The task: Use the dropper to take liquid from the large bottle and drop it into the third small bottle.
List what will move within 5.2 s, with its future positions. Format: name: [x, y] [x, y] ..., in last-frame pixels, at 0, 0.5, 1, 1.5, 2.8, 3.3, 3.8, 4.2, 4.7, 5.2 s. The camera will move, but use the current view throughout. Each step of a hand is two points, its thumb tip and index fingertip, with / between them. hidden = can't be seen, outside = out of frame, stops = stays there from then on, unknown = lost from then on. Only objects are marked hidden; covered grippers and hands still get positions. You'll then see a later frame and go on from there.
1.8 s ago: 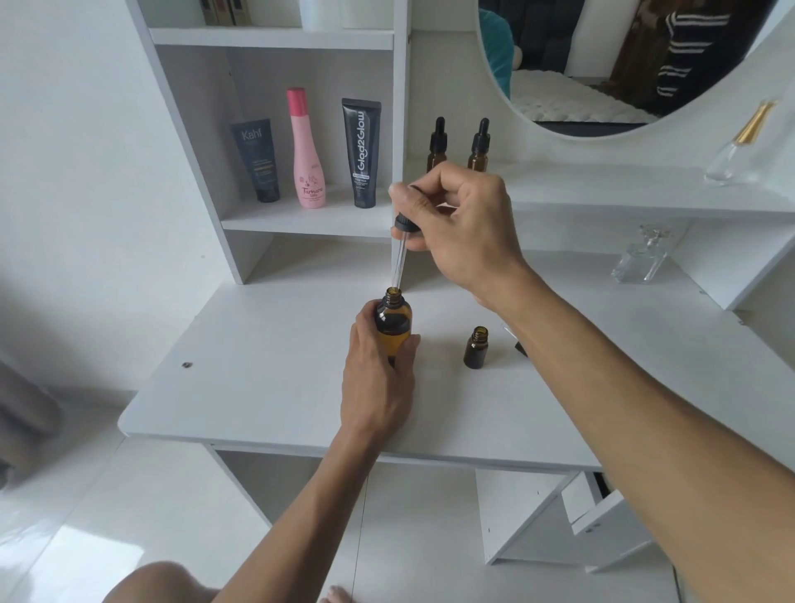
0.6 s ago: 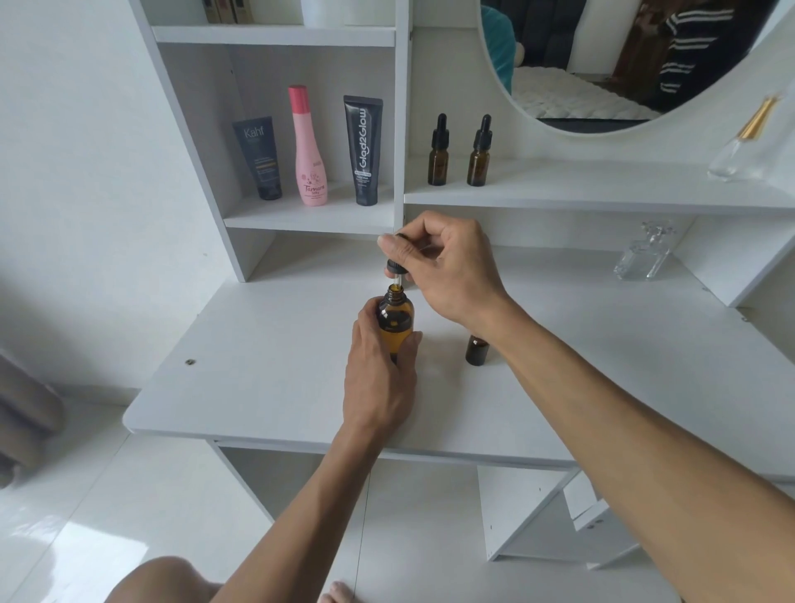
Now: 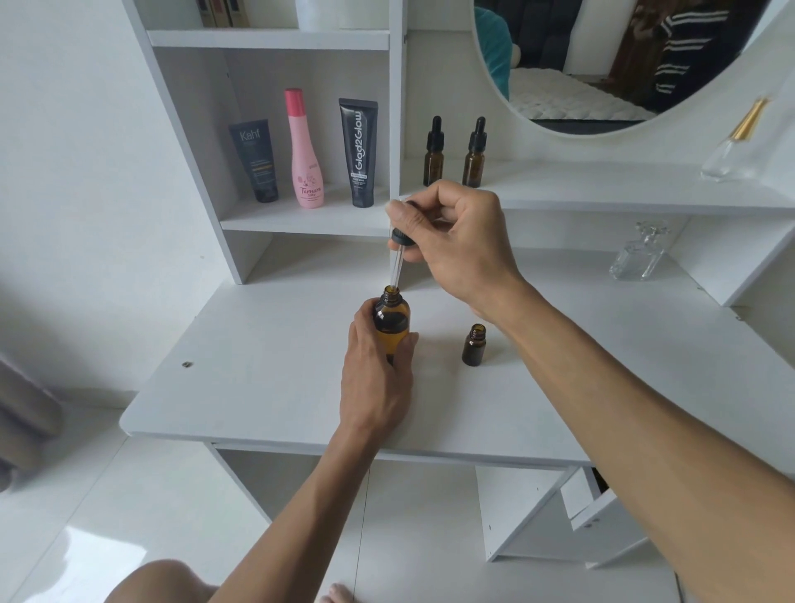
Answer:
large glass dropper with black cap: [402, 236] [444, 202] [503, 228] [515, 253] [500, 266] [497, 265] [497, 265] [482, 221] [421, 216] [400, 237]
right hand: [393, 208]/[403, 222] [442, 167]/[447, 183] [501, 195]/[506, 212] [512, 221]/[518, 238] [494, 235]/[501, 255] [490, 232]/[501, 253] [488, 233]/[500, 254] [484, 184]/[490, 201] [418, 181]/[424, 198] [388, 204]/[403, 226]

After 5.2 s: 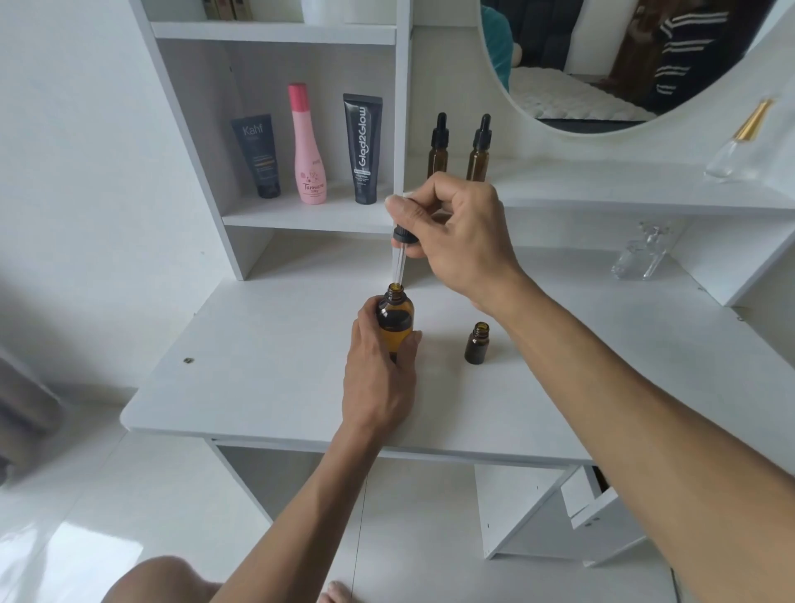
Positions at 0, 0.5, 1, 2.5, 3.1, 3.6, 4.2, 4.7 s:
large glass dropper with black cap: [405, 234] [397, 270] [398, 275] [511, 240] [508, 257] stops
right hand: [393, 200]/[408, 222] [381, 241]/[397, 260] [382, 248]/[397, 265] [507, 205]/[512, 223] [502, 226]/[507, 242] [493, 232]/[500, 248] [490, 230]/[501, 250] [493, 223]/[505, 244]

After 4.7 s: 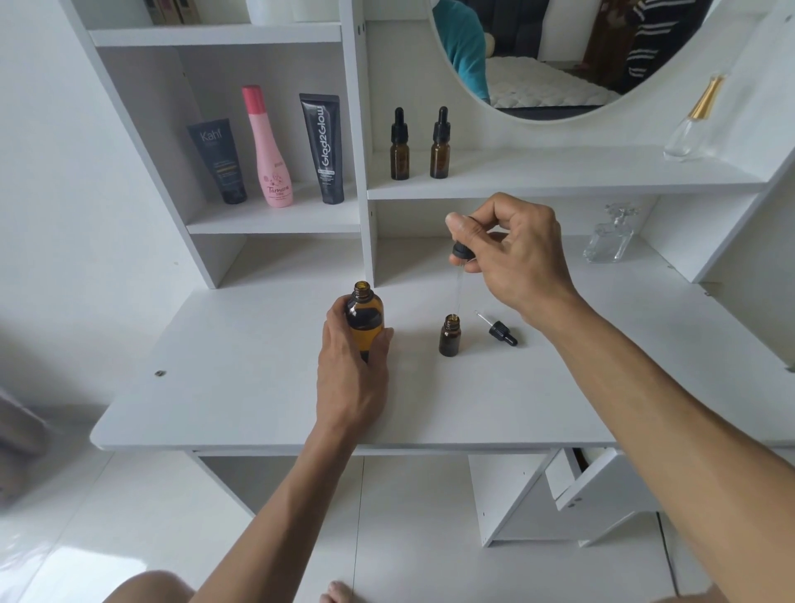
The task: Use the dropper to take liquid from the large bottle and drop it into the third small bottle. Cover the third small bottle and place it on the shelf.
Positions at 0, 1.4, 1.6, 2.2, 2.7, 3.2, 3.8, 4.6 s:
large amber glass bottle: [364, 321] [363, 321] [362, 320] [360, 321] [359, 322] [359, 322] [380, 326] [380, 326]
large glass dropper with black cap: [463, 250] [439, 211] [399, 194] [375, 205] [362, 290] stops
small black dropper cap: [501, 332] [501, 332] [501, 332] [501, 332] [501, 332] [501, 332] [501, 332] [493, 307]
left hand: [382, 330]/[356, 298] [382, 330]/[356, 298] [382, 330]/[356, 298] [383, 330]/[354, 298] [382, 329]/[355, 297] [383, 328]/[356, 296] [433, 331]/[398, 296] [458, 343]/[443, 334]
right hand: [451, 215]/[466, 235] [437, 168]/[447, 188] [394, 152]/[405, 173] [359, 168]/[375, 185] [342, 266]/[357, 275] [341, 272]/[358, 269] [488, 291]/[497, 281] [483, 315]/[491, 302]

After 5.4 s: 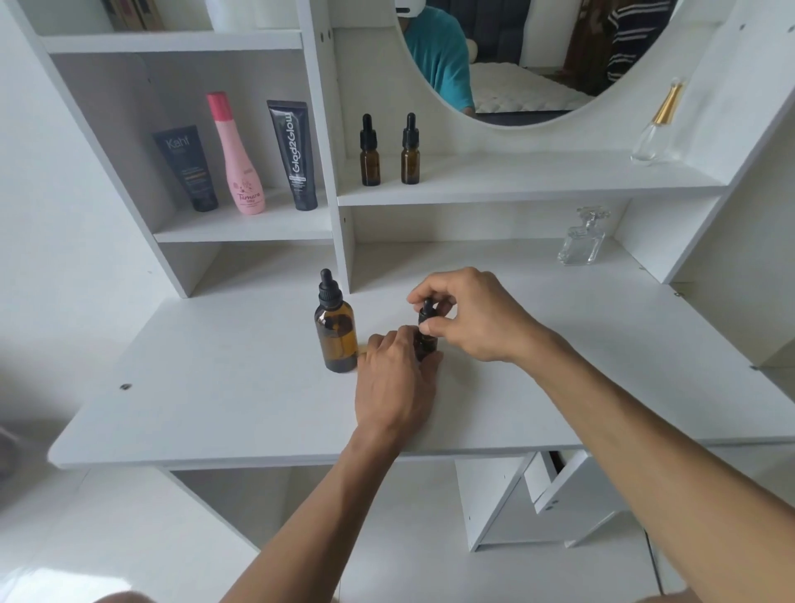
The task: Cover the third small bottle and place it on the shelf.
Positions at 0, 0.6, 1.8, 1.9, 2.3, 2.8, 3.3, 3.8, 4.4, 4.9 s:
small amber glass bottle: [425, 344] [424, 346] [424, 345] [424, 344] [424, 345] [426, 349] [464, 291] [451, 164] stops
small black dropper cap: [427, 313] [428, 320] [429, 322] [429, 320] [430, 320] [432, 321] [473, 257] [458, 122] [453, 129] [453, 130]
left hand: [432, 347]/[420, 343] [432, 345]/[420, 342] [435, 345]/[420, 345] [436, 345]/[421, 346] [437, 345]/[420, 350] [439, 352]/[417, 336] [449, 331]/[423, 304] [453, 326]/[422, 296] stops
right hand: [426, 326]/[412, 303] [424, 328]/[416, 303] [428, 332]/[418, 307] [428, 331]/[420, 306] [424, 332]/[427, 307] [426, 335]/[425, 315] [463, 265]/[467, 258] [448, 129]/[455, 125] [445, 137]/[452, 123] [438, 142]/[457, 115]

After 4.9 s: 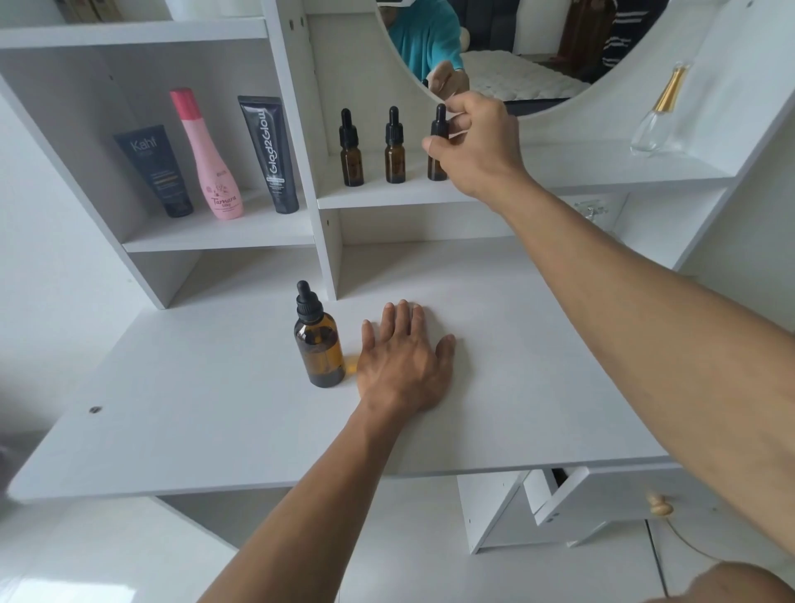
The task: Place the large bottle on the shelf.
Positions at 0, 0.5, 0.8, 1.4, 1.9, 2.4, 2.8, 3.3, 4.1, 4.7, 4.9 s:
left hand: [446, 334]/[413, 300] [445, 336]/[413, 306] [429, 370]/[416, 360] [333, 352]/[284, 323] [342, 347]/[320, 322] stops
right hand: [424, 137]/[443, 108] [443, 204]/[454, 177] [425, 293]/[425, 279] [309, 302]/[310, 261] [300, 305]/[305, 284] [301, 307]/[303, 276] [316, 305]/[309, 276] [306, 307]/[302, 272] [302, 312]/[304, 278] stops

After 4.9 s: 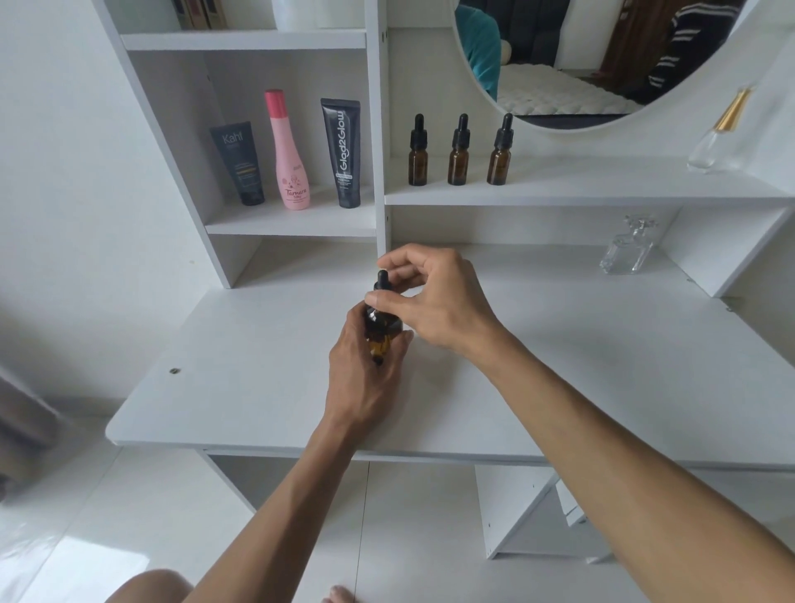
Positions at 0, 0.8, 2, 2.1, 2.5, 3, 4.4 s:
large amber glass bottle: [383, 328] [383, 328] [381, 330] [381, 330] [383, 328] [395, 315] [426, 282]
large glass dropper with black cap: [383, 288] [383, 289] [383, 291] [384, 290] [383, 294] [396, 283] [425, 242]
left hand: [402, 331]/[383, 308] [402, 332]/[385, 310] [400, 333]/[387, 312] [400, 333]/[387, 313] [406, 332]/[383, 304] [420, 320]/[396, 296] [440, 335]/[397, 296]
right hand: [371, 295]/[379, 265] [372, 298]/[376, 266] [365, 300]/[379, 276] [363, 300]/[381, 278] [431, 296]/[443, 281] [485, 340]/[496, 311] [487, 350]/[498, 316]

